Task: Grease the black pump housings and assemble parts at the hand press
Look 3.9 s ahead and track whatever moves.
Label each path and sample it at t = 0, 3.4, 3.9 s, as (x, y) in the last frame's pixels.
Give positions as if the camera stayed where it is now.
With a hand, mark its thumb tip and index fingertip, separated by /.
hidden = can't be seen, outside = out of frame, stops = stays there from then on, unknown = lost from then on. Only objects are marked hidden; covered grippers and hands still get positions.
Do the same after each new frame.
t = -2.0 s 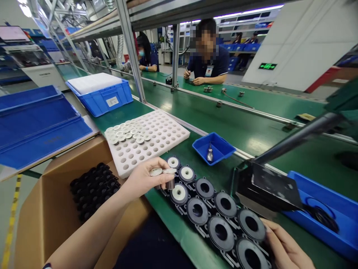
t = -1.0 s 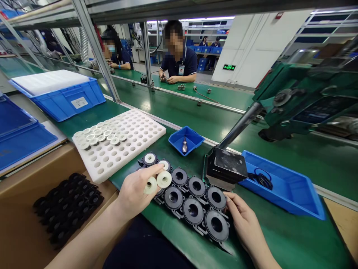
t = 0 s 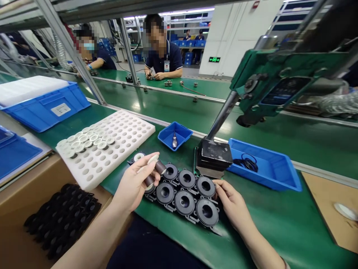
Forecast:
white-capped magnetic rotor: (157, 164) (170, 170) (170, 170)
white-capped magnetic rotor: (147, 180) (163, 193) (163, 193)
left hand: (155, 160)/(158, 153) (99, 140)/(96, 140) (126, 160)/(118, 158)

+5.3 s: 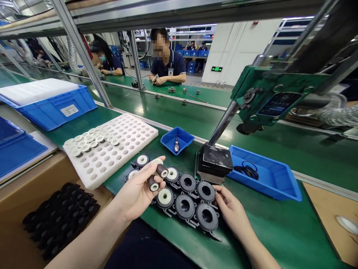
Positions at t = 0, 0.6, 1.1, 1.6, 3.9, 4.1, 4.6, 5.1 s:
white-capped magnetic rotor: (162, 170) (183, 171) (185, 179) (188, 181) stops
white-capped magnetic rotor: (153, 184) (170, 177) (175, 183) (182, 202) (185, 207) stops
white-capped magnetic rotor: hidden hidden hidden hidden (107, 134) (120, 140) (189, 192) (198, 195)
white-capped magnetic rotor: hidden hidden hidden hidden (97, 138) (111, 149) (172, 186) (181, 187)
left hand: (157, 163)/(159, 157) (189, 177)/(188, 162) (189, 184)/(186, 175) (196, 197)/(201, 192) (107, 132)/(104, 135) (116, 135)/(113, 139) (194, 193)/(186, 187) (208, 194)/(198, 190)

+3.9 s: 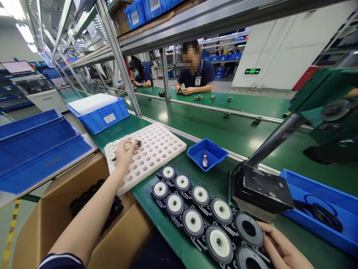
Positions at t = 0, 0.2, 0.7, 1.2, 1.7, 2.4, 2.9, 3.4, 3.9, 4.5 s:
white-capped magnetic rotor: (137, 143) (149, 151) (225, 230) (237, 236) (231, 226) (231, 219) (230, 211) (245, 229) (247, 229) (249, 230)
white-capped magnetic rotor: (128, 146) (140, 159) (202, 214) (214, 219) (210, 216) (210, 219) (216, 224) (231, 231) outside outside
left hand: (137, 142)/(134, 144) (146, 147)/(143, 150) (237, 238)/(223, 223) (260, 246)/(242, 233) (248, 237)/(233, 209) (241, 229)/(235, 194) (226, 201)/(235, 199) (257, 240)/(259, 227) (293, 267)/(290, 260) (148, 170)/(148, 161)

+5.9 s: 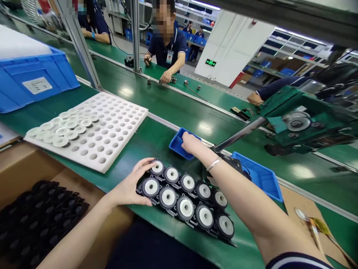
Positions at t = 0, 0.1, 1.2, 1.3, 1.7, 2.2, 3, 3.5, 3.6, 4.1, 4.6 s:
white-capped magnetic rotor: (189, 182) (189, 182) (189, 182) (189, 182) (189, 182) hidden hidden (199, 184) (197, 182) (198, 191) outside
metal-handled pin tool: (190, 137) (190, 136) (158, 162) (160, 158) (188, 164) (178, 172) (197, 178) (211, 182) (209, 179) (224, 188) hidden
left hand: (153, 207)/(157, 164) (153, 207)/(156, 163) (151, 205)/(149, 159) (151, 205)/(149, 159) (151, 204)/(151, 159) (151, 203)/(150, 159) (153, 195)/(151, 159) (153, 195)/(151, 160) (152, 196)/(151, 160) (207, 203)/(209, 186) outside
right hand: (180, 143)/(182, 140) (188, 138)/(187, 136) (152, 159)/(150, 159) (155, 155)/(152, 155) (181, 159)/(180, 159) (175, 166)/(172, 167) (190, 178)/(188, 180) (210, 177)/(209, 176) (208, 175)/(208, 175) (219, 181)/(223, 180) outside

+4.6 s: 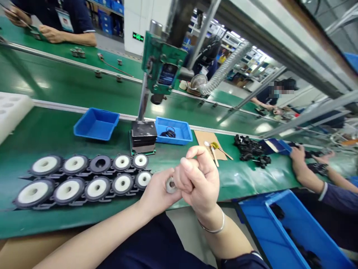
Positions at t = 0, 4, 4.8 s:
white-capped magnetic rotor: (171, 185) (136, 165) (95, 160)
metal-handled pin tool: hidden (215, 170) (140, 145)
left hand: (184, 188)/(181, 185) (133, 149)/(139, 160) (98, 156)/(100, 143)
right hand: (183, 160)/(187, 159) (233, 149)/(240, 155) (135, 126)/(139, 126)

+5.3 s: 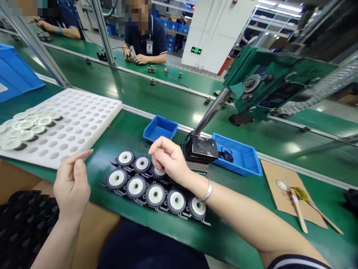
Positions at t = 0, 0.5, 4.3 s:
white-capped magnetic rotor: (196, 182) (196, 182) (209, 211)
metal-handled pin tool: (206, 170) (186, 159) hidden
left hand: (84, 161)/(88, 151) (86, 167)/(100, 158) (229, 214)/(228, 206)
right hand: (152, 152)/(152, 154) (175, 143)/(175, 147) (267, 199)/(263, 206)

